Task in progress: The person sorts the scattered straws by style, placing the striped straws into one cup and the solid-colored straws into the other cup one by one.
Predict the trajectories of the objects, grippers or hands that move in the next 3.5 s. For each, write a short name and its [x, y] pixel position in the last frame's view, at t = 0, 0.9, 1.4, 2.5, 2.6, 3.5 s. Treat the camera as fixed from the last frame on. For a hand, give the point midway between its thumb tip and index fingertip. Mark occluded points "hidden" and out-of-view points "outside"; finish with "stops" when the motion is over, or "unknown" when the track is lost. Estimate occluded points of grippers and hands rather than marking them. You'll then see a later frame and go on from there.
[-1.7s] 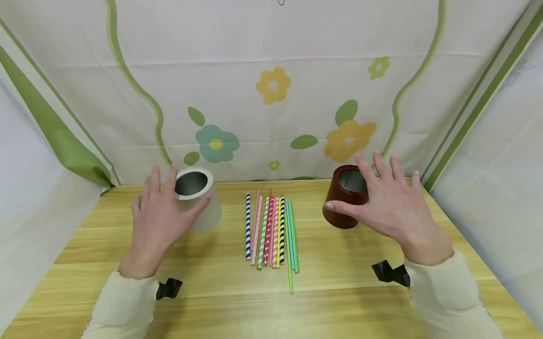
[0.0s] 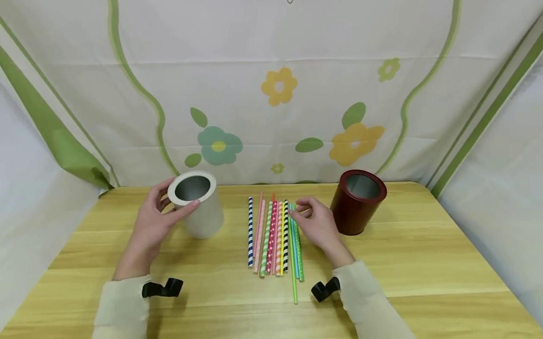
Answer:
green polka-dot straw: [299, 243] [297, 244] [298, 243] [301, 240] [301, 239] [259, 178]
right hand: [293, 207] [293, 221] [294, 219] [297, 215] [297, 212] [270, 155]

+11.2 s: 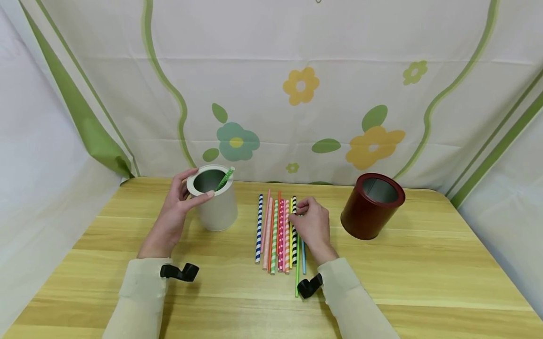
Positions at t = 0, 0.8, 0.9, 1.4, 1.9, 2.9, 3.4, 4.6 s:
black and white striped straw: [294, 232] [294, 230] [294, 230] [295, 228] [296, 223] [302, 207] [303, 203] [306, 171]
right hand: [294, 212] [293, 212] [293, 212] [295, 209] [300, 202] [313, 184] [314, 182] [321, 158]

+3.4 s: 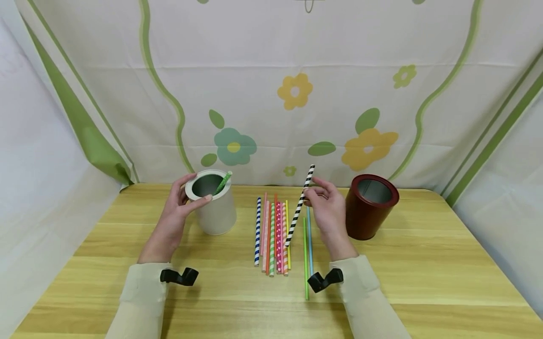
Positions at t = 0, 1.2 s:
black and white striped straw: [300, 205] [301, 173]
right hand: [310, 184] [316, 161]

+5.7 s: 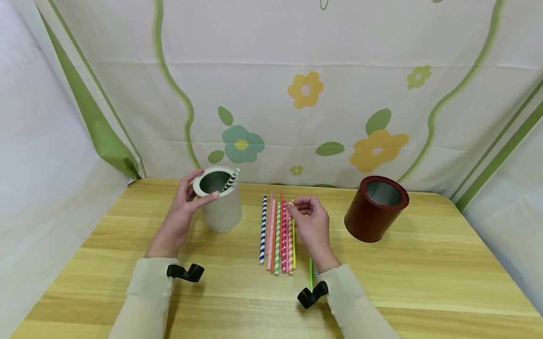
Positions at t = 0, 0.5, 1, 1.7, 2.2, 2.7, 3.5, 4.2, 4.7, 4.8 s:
right hand: [291, 205] [287, 219] [290, 220] [288, 223] stops

